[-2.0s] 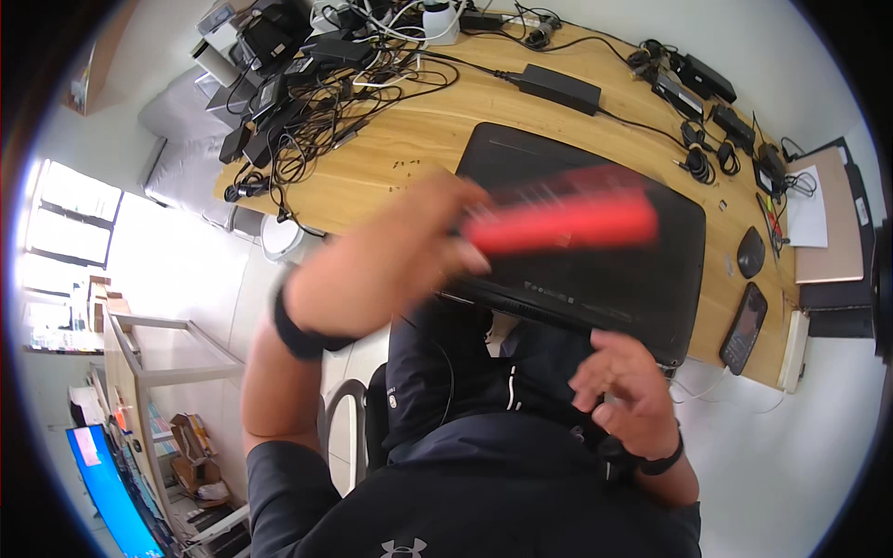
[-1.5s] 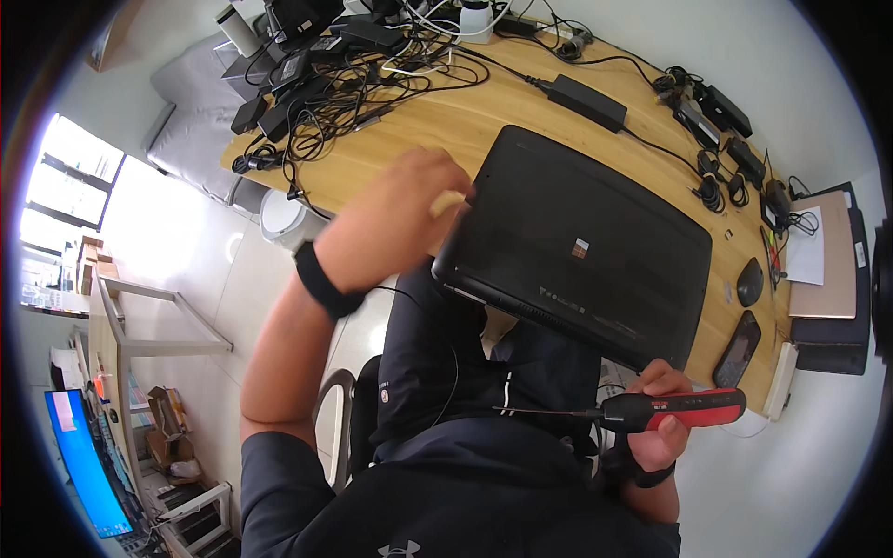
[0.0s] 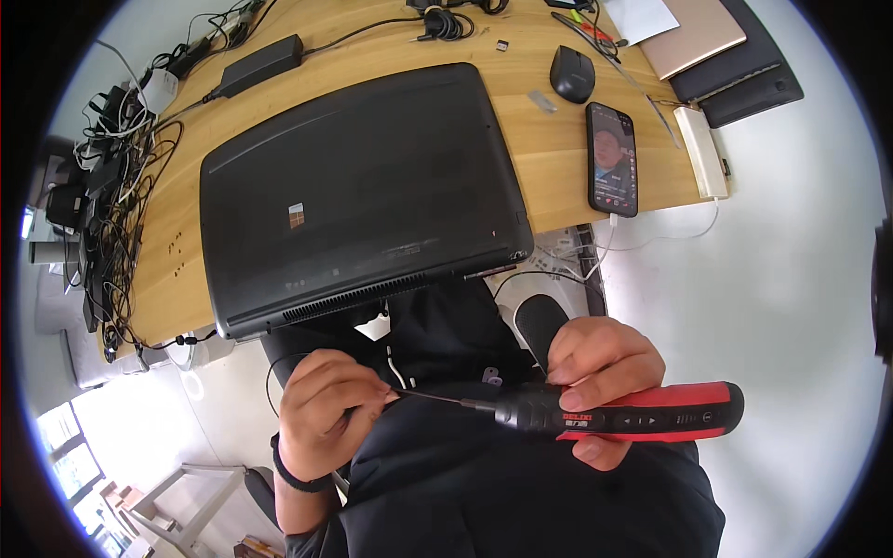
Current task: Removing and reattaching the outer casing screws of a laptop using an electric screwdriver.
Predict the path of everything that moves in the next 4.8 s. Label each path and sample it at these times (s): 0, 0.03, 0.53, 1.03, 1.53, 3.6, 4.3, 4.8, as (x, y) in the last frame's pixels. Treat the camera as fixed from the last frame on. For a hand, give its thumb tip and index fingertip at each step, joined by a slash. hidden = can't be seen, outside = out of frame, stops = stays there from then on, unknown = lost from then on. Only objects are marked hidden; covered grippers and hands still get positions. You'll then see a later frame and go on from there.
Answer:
red and black electric screwdriver: (608, 413) (610, 413) (630, 407) (659, 403) (706, 301) (727, 261) (719, 260) (710, 292)
small black screw: (395, 391) (400, 392) (422, 377) hidden hidden hidden hidden hidden
left hand: (385, 397)/(370, 398) (390, 395)/(376, 397) (400, 378)/(403, 376) (433, 347)/(454, 335) (514, 263)/(524, 249) unknown
right hand: (569, 448)/(661, 382) (572, 449)/(649, 388) (588, 447)/(619, 397) (610, 420)/(670, 369) (788, 358)/(732, 265) (801, 350)/(814, 267) (801, 367)/(790, 258) (653, 361)/(661, 279)

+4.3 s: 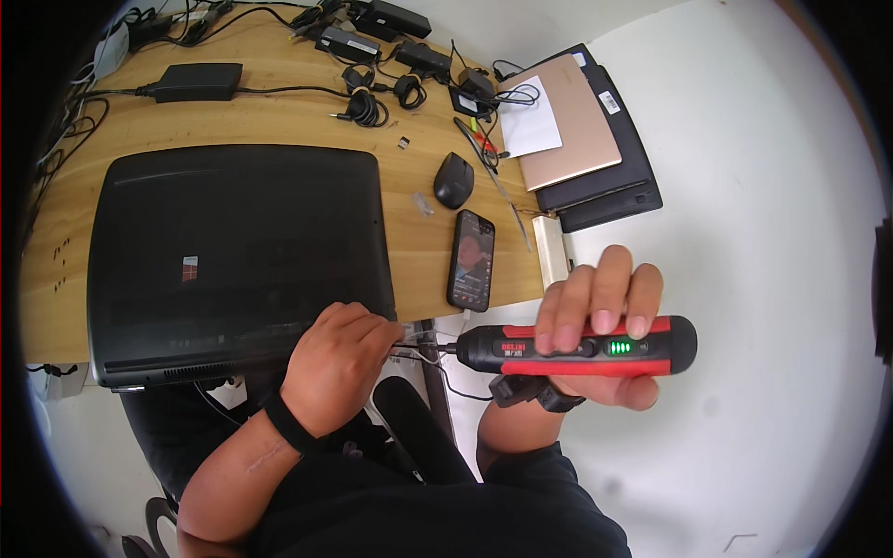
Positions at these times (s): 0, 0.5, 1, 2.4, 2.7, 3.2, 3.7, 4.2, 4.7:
red and black electric screwdriver: (569, 347) (563, 370) (561, 341) (541, 329) (540, 330) (546, 327) (535, 312) (573, 355) hidden
left hand: (387, 350)/(394, 342) (386, 351)/(394, 339) (366, 363)/(377, 342) (59, 289)/(54, 280) (52, 285)/(49, 281) (38, 310)/(40, 314) (81, 368)/(81, 368) (113, 372)/(108, 373) (133, 371)/(115, 370)
right hand: (642, 406)/(626, 341) (523, 421)/(523, 363) (514, 357)/(530, 313) (482, 326)/(512, 300) (461, 335)/(498, 298) (450, 332)/(490, 302) (488, 304)/(514, 284) (554, 377)/(572, 316) unknown

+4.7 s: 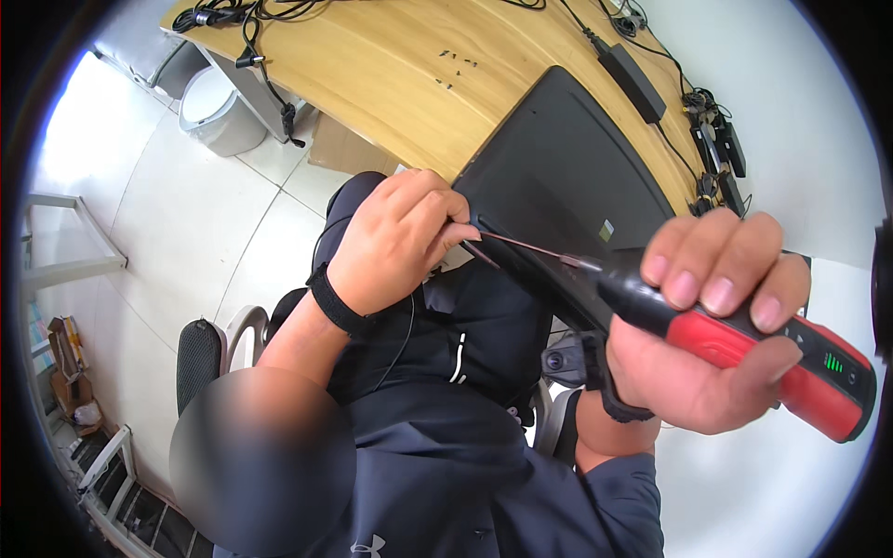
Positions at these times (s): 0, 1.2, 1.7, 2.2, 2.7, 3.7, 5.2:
red and black electric screwdriver: (728, 339) (681, 244) (665, 220) (684, 189) (642, 149) (802, 255) (747, 343)
left hand: (469, 233)/(456, 217) (469, 246)/(464, 219) (465, 247)/(467, 218) (429, 133)/(425, 109) (422, 90)/(422, 84) (439, 78)/(430, 73) (501, 279)/(515, 244)
right hand: (786, 398)/(756, 325) (753, 294)/(713, 229) (702, 191)/(678, 174) (618, 147)/(653, 160) (494, 153)/(544, 83) (804, 234)/(785, 210) (781, 352)/(761, 319)

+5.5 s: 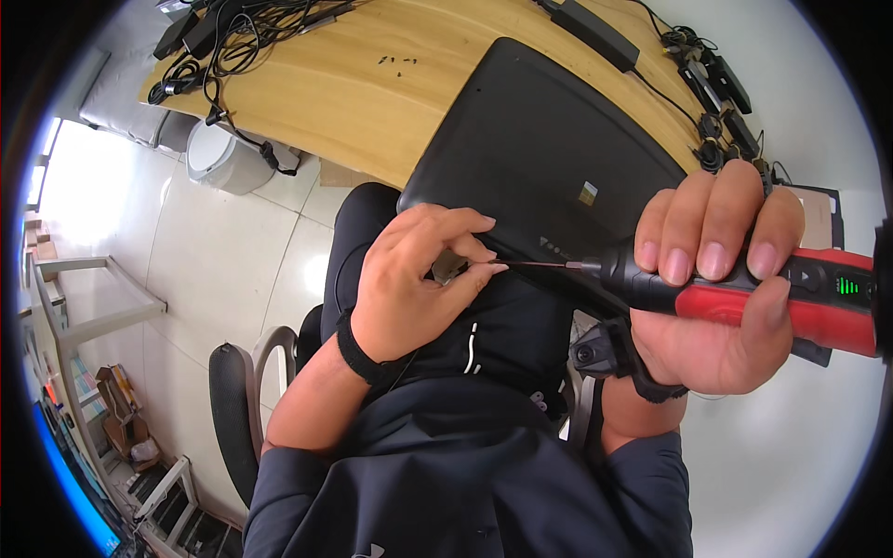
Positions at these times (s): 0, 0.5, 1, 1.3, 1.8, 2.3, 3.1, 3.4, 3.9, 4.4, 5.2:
red and black electric screwdriver: (734, 290) (717, 307) (673, 281) (666, 261) (681, 253) (662, 261) (617, 273) (635, 271) (632, 266) (758, 316) (768, 399)
small black screw: (498, 262) (501, 265) (493, 261) (493, 260) (482, 256) (470, 265) hidden hidden hidden hidden hidden
left hand: (488, 262)/(483, 222) (490, 265)/(501, 233) (488, 257)/(505, 225) (481, 250)/(503, 217) (474, 247)/(487, 210) (473, 268)/(474, 242) (469, 270)/(468, 249) unknown
right hand: (789, 315)/(761, 264) (761, 322)/(745, 263) (722, 217)/(701, 185) (698, 201)/(681, 177) (720, 214)/(700, 187) (708, 218)/(681, 198) (671, 244)/(650, 243) (675, 235)/(651, 231) (660, 220)/(647, 213) (818, 367)/(807, 308) (778, 452)/(784, 405)

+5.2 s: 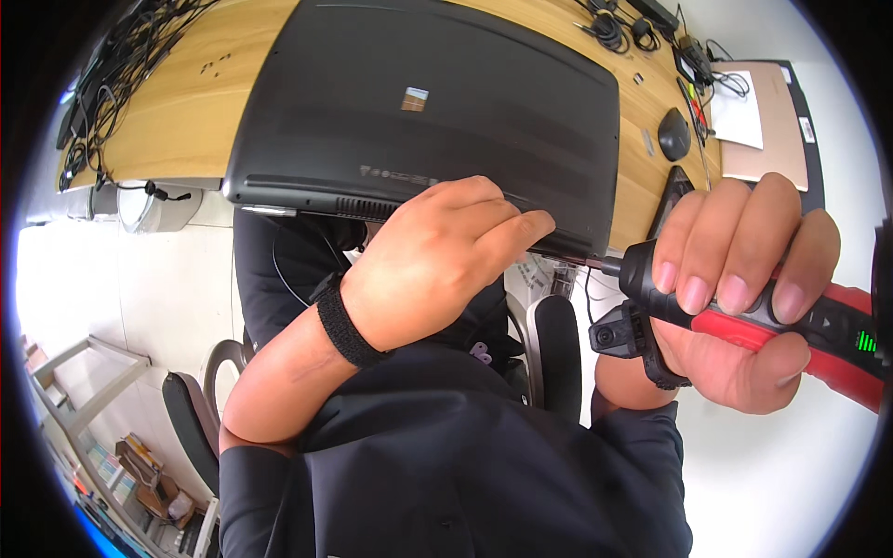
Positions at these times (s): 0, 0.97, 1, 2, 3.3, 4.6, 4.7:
red and black electric screwdriver: (748, 312) (738, 289) (738, 288) (747, 303) (775, 32) hidden hidden
small black screw: hidden hidden hidden hidden hidden (263, 65) (200, 58)
left hand: (508, 255)/(538, 220) (529, 255)/(565, 229) (530, 254)/(565, 229) (465, 206)/(480, 162) (212, 72)/(207, 75) (266, 75)/(254, 58) (270, 71)/(260, 54)
right hand: (781, 413)/(781, 320) (733, 337)/(744, 272) (732, 337)/(745, 272) (699, 298)/(721, 262) unknown

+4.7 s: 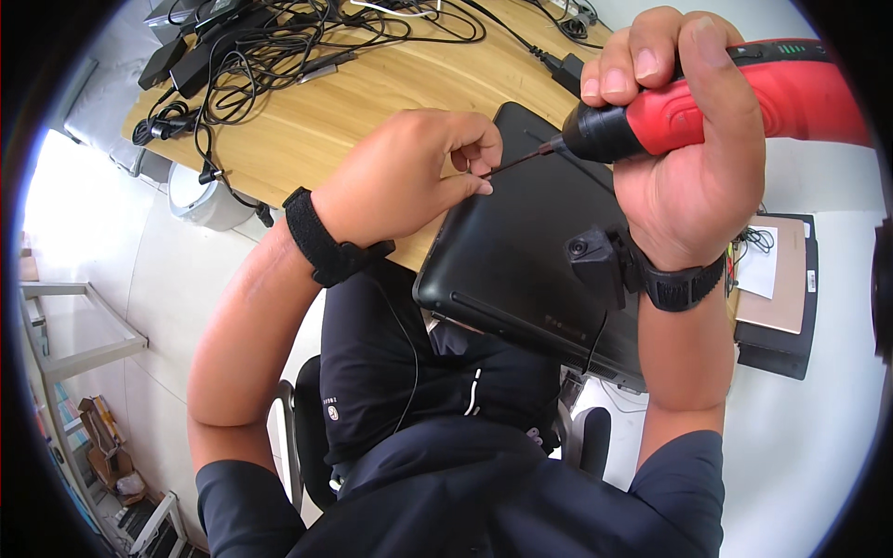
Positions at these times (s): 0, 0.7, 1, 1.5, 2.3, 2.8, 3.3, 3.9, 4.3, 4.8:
red and black electric screwdriver: (702, 107) (639, 63) (641, 59) (634, 54) (822, 283) (755, 374) (750, 388) (755, 422) stops
small black screw: hidden hidden hidden hidden hidden hidden hidden (660, 347) (706, 363) (702, 364)
left hand: (482, 187)/(481, 165) (460, 164)/(479, 134) (400, 124)/(402, 110) (399, 152)/(396, 144) (383, 152)/(388, 130) (381, 134)/(377, 124) (430, 158)/(436, 150) (649, 348)/(669, 342) (650, 352)/(670, 346) (660, 358)/(674, 354)
right hand: (710, 37)/(680, 61) (590, 9)/(609, 17) (588, 4)/(606, 15) (591, 8)/(612, 12) (847, 268)/(834, 256) (773, 363)/(762, 363) (768, 381)/(760, 378) (770, 434)/(763, 424) (767, 435)/(761, 424) (766, 448)/(761, 432)

